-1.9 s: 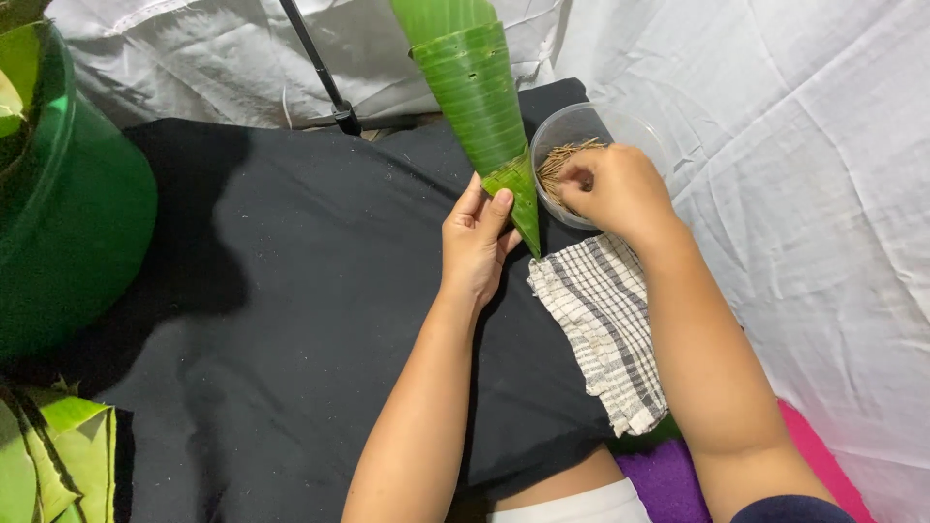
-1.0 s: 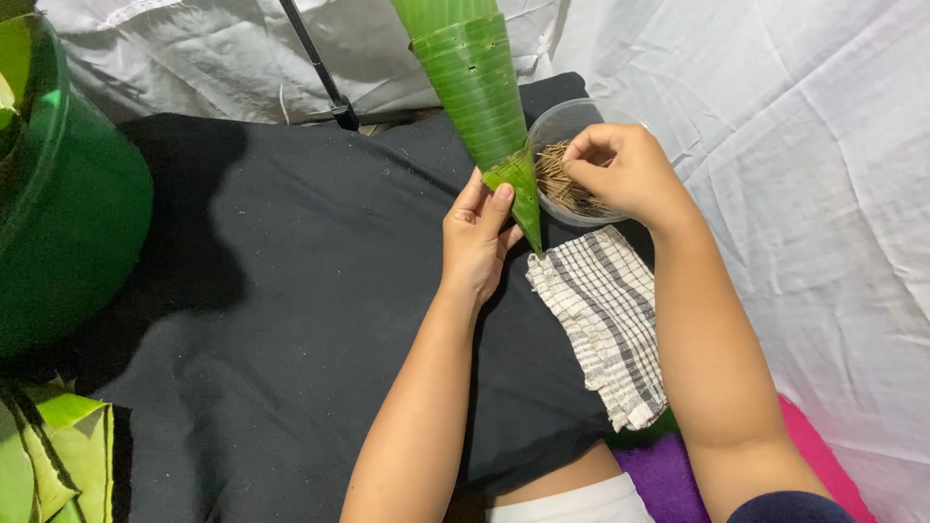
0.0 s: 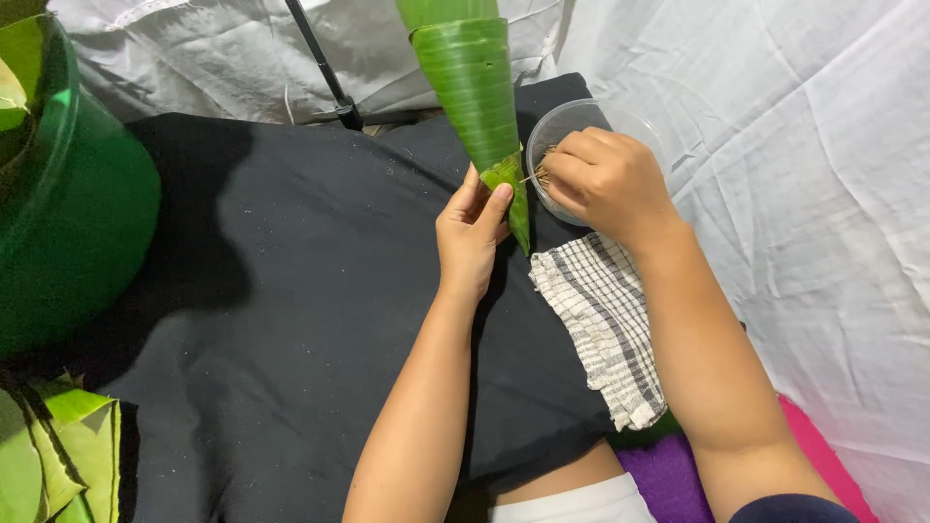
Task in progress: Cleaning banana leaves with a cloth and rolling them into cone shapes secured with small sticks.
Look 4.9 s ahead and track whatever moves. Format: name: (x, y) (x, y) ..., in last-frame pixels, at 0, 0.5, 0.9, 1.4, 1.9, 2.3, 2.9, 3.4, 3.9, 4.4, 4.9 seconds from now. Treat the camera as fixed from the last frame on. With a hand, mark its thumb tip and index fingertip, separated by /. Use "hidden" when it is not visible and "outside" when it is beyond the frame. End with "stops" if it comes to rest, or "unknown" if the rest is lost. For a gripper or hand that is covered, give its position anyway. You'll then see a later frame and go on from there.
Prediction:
rolled banana leaf cone: (474, 99) (479, 99) (491, 90) (483, 96) (466, 100) (581, 69) (368, 434) outside (365, 500) (346, 493) (356, 478)
left hand: (510, 186)/(479, 156) (506, 188)/(483, 159) (516, 196)/(495, 152) (513, 200)/(493, 157) (505, 197)/(487, 160) (527, 238)/(504, 185) (307, 314)/(352, 305) (279, 400)/(312, 360) (320, 409)/(343, 378) (325, 432)/(311, 400) (307, 426)/(314, 381)
right hand: (547, 158)/(551, 169) (544, 172)/(536, 176) (553, 175)/(549, 173) (534, 184)/(533, 177) (544, 166)/(550, 117) (570, 133)/(718, 29) (404, 463)/(392, 466) (452, 464)/(394, 431) (482, 458)/(437, 418) (492, 479)/(444, 436) outside/(469, 472)

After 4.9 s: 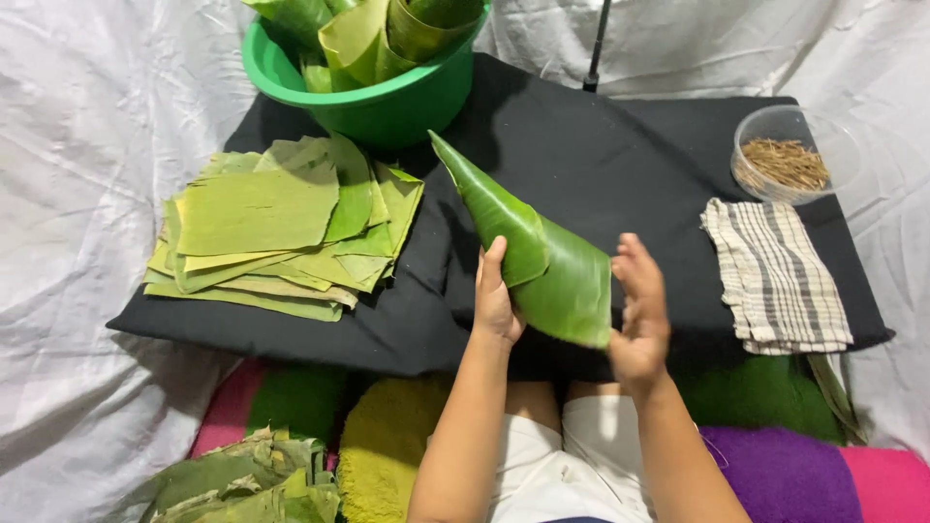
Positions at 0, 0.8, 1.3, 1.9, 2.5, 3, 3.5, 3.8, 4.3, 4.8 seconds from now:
rolled banana leaf cone: (535, 259) (554, 255) (441, 71) outside (364, 26) stops
flat banana leaf piece with small slits: hidden hidden hidden hidden (406, 186) (406, 186) (405, 184) (424, 192) (513, 204) (596, 239)
white checked cloth: (776, 276) (776, 276) (776, 276) (776, 276) (776, 276) (776, 276) (776, 276) (776, 276) (776, 276) (764, 258)
left hand: (497, 242)/(501, 228) (562, 288)/(524, 229) (413, 96)/(367, 49) outside (342, 162)/(343, 141) (407, 274)/(407, 225) (414, 251)/(419, 213) (416, 263)/(413, 214) (444, 255)/(455, 237) (503, 276)/(495, 236)
right hand: (585, 318)/(614, 260) (578, 291)/(587, 233) (470, 54)/(446, 27) outside (394, 103)/(377, 83) (428, 195)/(434, 165) (423, 196)/(438, 172) (439, 204)/(442, 185) (595, 210)/(593, 172) (719, 274)/(734, 246)

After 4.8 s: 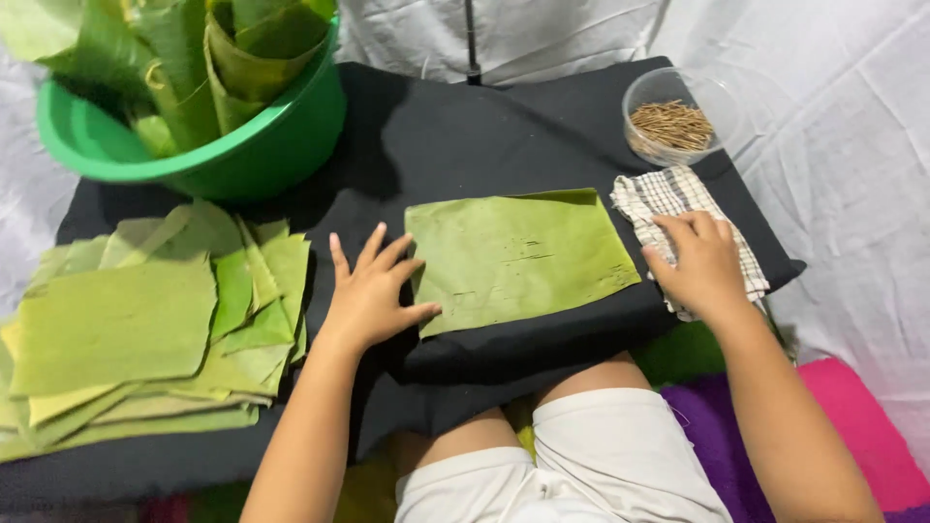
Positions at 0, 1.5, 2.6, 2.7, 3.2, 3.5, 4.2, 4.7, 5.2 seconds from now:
flat banana leaf piece with small slits: (519, 259) (519, 259) (519, 259) (519, 259) (519, 259) (519, 259) (535, 210) (536, 250) (522, 259)
white checked cloth: (686, 232) (491, 216) (507, 275) (523, 278) (692, 207) (721, 243) (721, 243) (695, 226) (556, 205)
left hand: (436, 310)/(419, 266) (435, 318)/(417, 274) (423, 323)/(401, 286) (424, 323)/(405, 280) (438, 333)/(425, 291) (444, 336)/(436, 305) (397, 236)/(393, 241) (447, 302)/(431, 264) (450, 313)/(429, 260)
right hand: (648, 253)/(657, 223) (498, 239)/(500, 235) (445, 298)/(432, 265) (465, 293)/(453, 259) (689, 204)/(678, 167) (636, 294)/(605, 259) (661, 151)/(662, 136) (675, 222)/(692, 185) (574, 204)/(581, 193)

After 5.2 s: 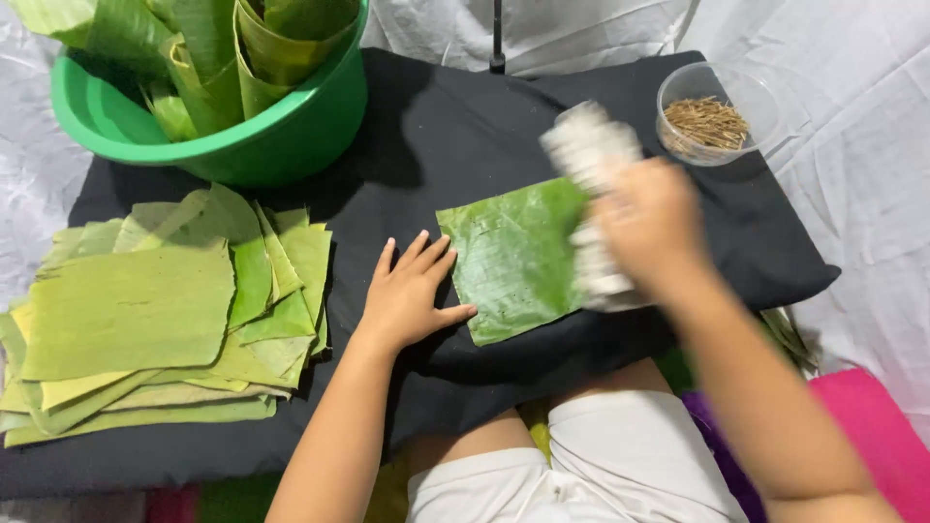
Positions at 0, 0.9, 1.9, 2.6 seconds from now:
flat banana leaf piece with small slits: (541, 256) (541, 256) (541, 256) (571, 234)
white checked cloth: (603, 203) (610, 222) (727, 224) (731, 232)
left hand: (473, 310)/(452, 255) (474, 316)/(452, 265) (497, 355)/(499, 288) (388, 262)/(422, 211)
right hand: (607, 202)/(615, 191) (597, 211)/(593, 183) (711, 224)/(704, 192) (663, 221)/(646, 195)

